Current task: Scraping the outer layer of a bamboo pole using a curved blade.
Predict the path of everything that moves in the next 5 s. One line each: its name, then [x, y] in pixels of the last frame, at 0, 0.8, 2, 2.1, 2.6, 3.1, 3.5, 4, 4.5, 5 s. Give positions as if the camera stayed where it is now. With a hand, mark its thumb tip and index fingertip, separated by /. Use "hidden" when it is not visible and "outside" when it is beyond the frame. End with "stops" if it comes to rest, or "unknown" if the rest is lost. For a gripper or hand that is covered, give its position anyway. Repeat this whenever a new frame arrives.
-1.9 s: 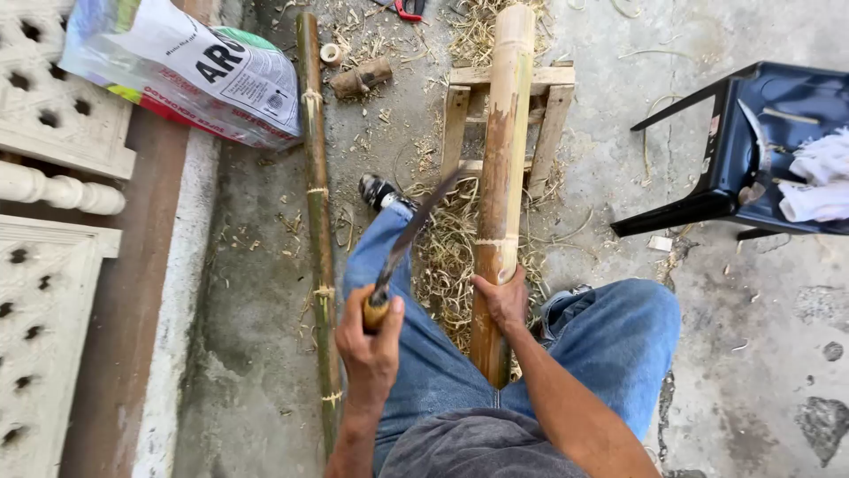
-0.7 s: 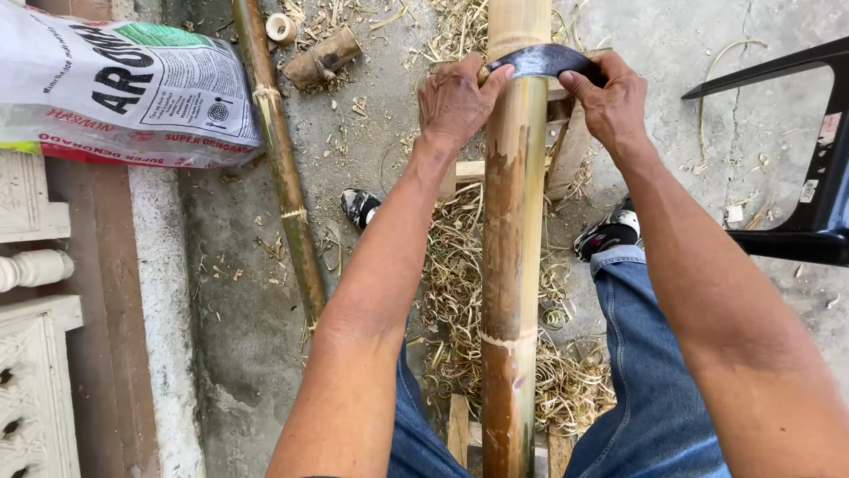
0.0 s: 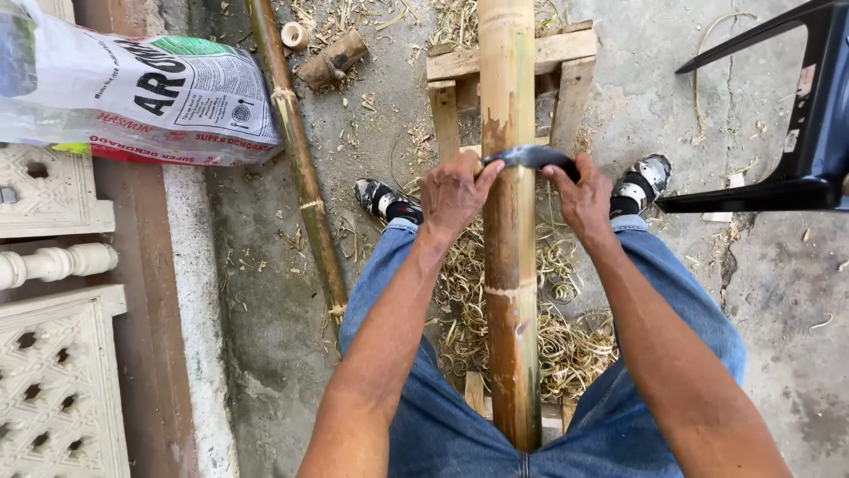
curved blade with wooden handle: [523, 155] [524, 153] [523, 294] [522, 268] [524, 266] [526, 248] [527, 272] [530, 264] [529, 268] [524, 306]
left hand: [501, 163]/[473, 175] [504, 161]/[478, 179] [504, 295]/[481, 306] [501, 278]/[480, 294] [503, 275]/[482, 290] [505, 261]/[485, 276] [505, 285]/[486, 300] [511, 280]/[489, 296] [506, 280]/[485, 296] [505, 316]/[479, 324]
right hand: [545, 166]/[567, 172] [552, 160]/[559, 159] [547, 304]/[557, 311] [549, 276]/[555, 278] [549, 276]/[557, 274] [552, 258]/[563, 256] [554, 278]/[563, 269] [557, 266]/[564, 267] [557, 273]/[567, 281] [557, 316]/[563, 322]

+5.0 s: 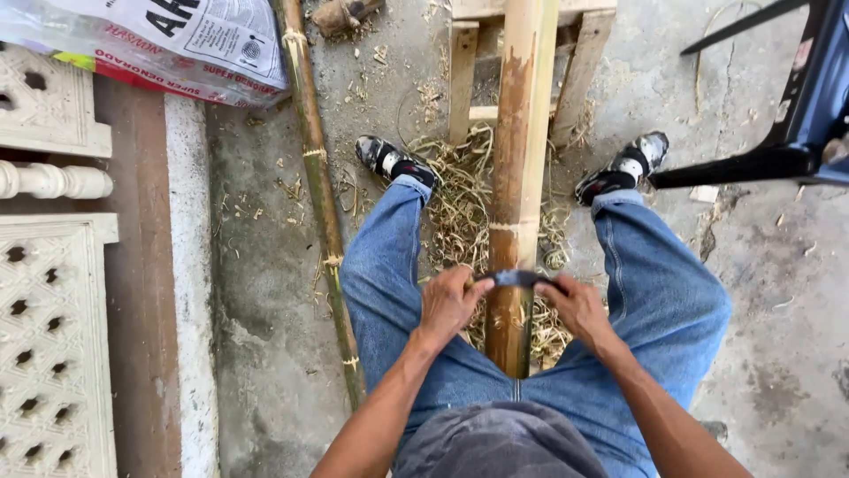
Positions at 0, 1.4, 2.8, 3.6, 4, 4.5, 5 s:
curved blade with wooden handle: [511, 278] [524, 140] [529, 14] [515, 252] [519, 236] [516, 256] [513, 285]
left hand: [492, 284]/[466, 292] [506, 146]/[482, 158] [510, 17]/[490, 23] [495, 259]/[474, 268] [498, 240]/[479, 251] [495, 262]/[475, 274] [492, 284]/[472, 298]
right hand: [541, 289]/[546, 297] [551, 152]/[569, 163] [561, 22]/[580, 25] [542, 256]/[560, 259] [549, 240]/[568, 248] [544, 261]/[557, 266] [536, 294]/[548, 297]

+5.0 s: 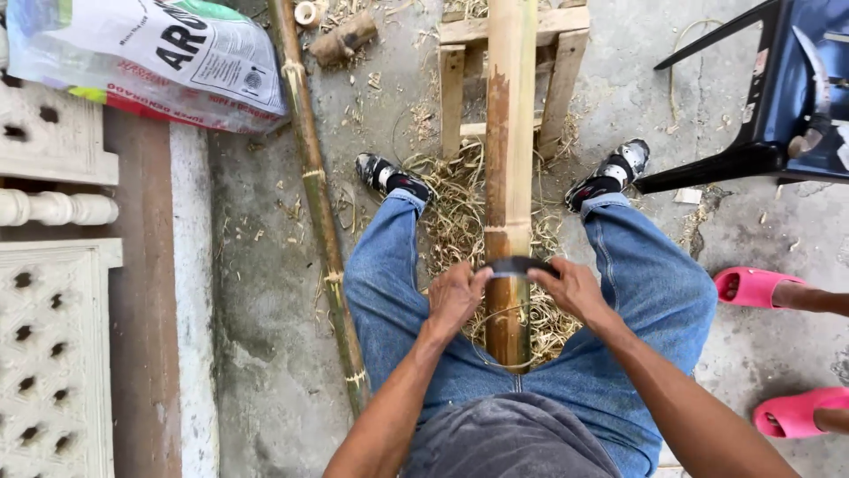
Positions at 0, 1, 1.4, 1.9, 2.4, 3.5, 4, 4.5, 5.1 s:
curved blade with wooden handle: [509, 266] [518, 215] [512, 263] [515, 290] [516, 244] [433, 197] [417, 175] [480, 122] outside
thick, partly scraped bamboo pole: [509, 159] [509, 159] [509, 159] [509, 159] [509, 159] [509, 159] [508, 182] [509, 158] [509, 158]
left hand: [489, 264]/[470, 279] [498, 221]/[481, 226] [493, 270]/[477, 280] [489, 293]/[470, 301] [498, 253]/[482, 265] [426, 244]/[432, 259] [410, 226]/[427, 242] [441, 161]/[439, 177] [487, 7]/[470, 27]
right hand: [531, 273]/[543, 278] [541, 219]/[561, 225] [540, 272]/[552, 282] [543, 291]/[563, 296] [542, 249]/[558, 254] [546, 245]/[568, 240] [492, 279]/[517, 262] [596, 149]/[611, 144] [535, 10]/[551, 10]

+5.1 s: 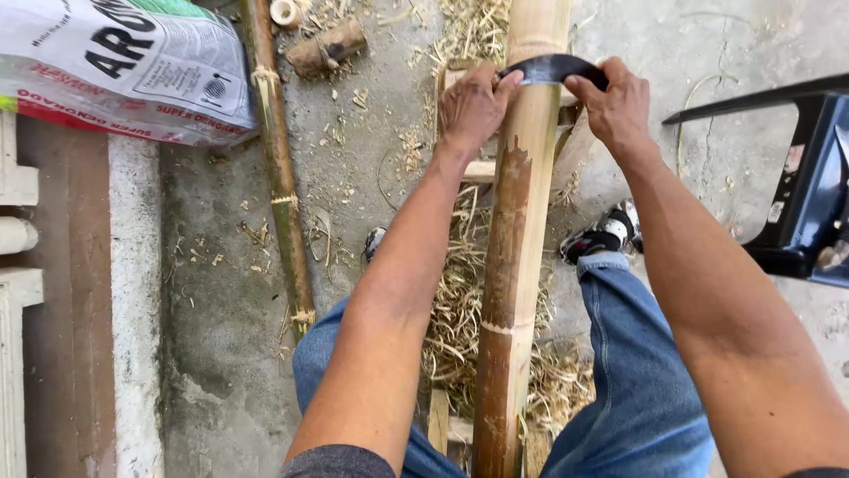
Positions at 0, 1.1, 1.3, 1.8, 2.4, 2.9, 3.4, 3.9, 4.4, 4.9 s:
curved blade with wooden handle: [544, 68] [528, 328] [513, 388] [541, 118] [530, 269] [523, 339] [527, 353] [525, 330] [532, 307] [532, 328]
left hand: [517, 76]/[494, 91] [507, 336]/[485, 339] [488, 390]/[471, 397] [516, 125]/[496, 138] [506, 272]/[489, 280] [499, 344]/[482, 347] [501, 355]/[487, 358] [501, 335]/[484, 343] [508, 319]/[491, 330] [507, 336]/[490, 344]
right hand: [572, 84]/[589, 85] [554, 341]/[578, 349] [545, 393]/[559, 393] [570, 128]/[584, 131] [555, 283]/[581, 292] [550, 349]/[567, 358] [556, 356]/[579, 361] [552, 341]/[575, 345] [557, 325]/[581, 332] [557, 335]/[574, 336]

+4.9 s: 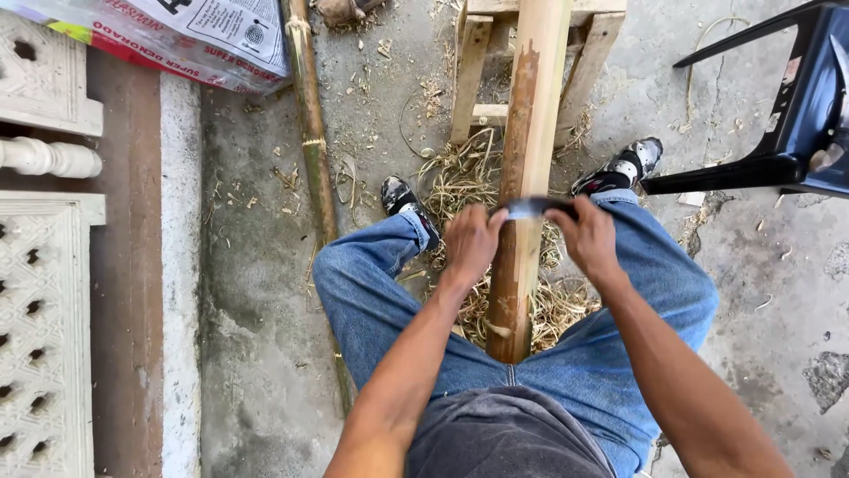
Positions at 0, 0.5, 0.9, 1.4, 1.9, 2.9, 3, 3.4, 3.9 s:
curved blade with wooden handle: [527, 208] [518, 255] [520, 255] [531, 133] [543, 11] [504, 305] [507, 281] [519, 212] [494, 249]
left hand: [504, 213]/[489, 226] [498, 259]/[481, 267] [501, 264]/[484, 272] [510, 136]/[491, 147] [521, 16]/[499, 26] [480, 299]/[464, 309] [484, 287]/[468, 299] [497, 224]/[482, 233] [461, 281]/[455, 298]
right hand: [548, 211]/[564, 217] [544, 265]/[555, 269] [543, 261]/[558, 267] [556, 140]/[569, 145] [571, 20]/[582, 30] [532, 306]/[546, 311] [533, 293]/[541, 298] [544, 221]/[568, 226] [614, 266]/[600, 267]

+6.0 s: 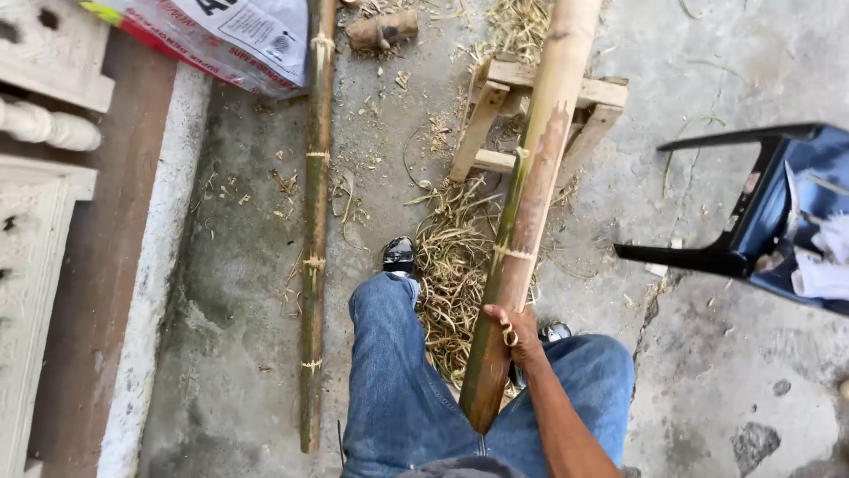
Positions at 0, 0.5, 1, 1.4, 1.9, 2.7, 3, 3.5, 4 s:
curved blade with wooden handle: hidden [275, 340] [287, 282] [455, 186] [530, 186] [556, 105] [545, 155] [523, 232] [510, 274]
thick, partly scraped bamboo pole: [531, 197] [513, 201] [506, 193] [514, 203] [524, 206] stops
right hand: [489, 307]/[494, 299] [463, 291]/[506, 292] [453, 289]/[498, 287] [463, 294]/[504, 293] [589, 216]/[611, 207] [573, 117]/[583, 126] [558, 168]/[577, 181] [539, 243]/[556, 255] [536, 290]/[538, 288]

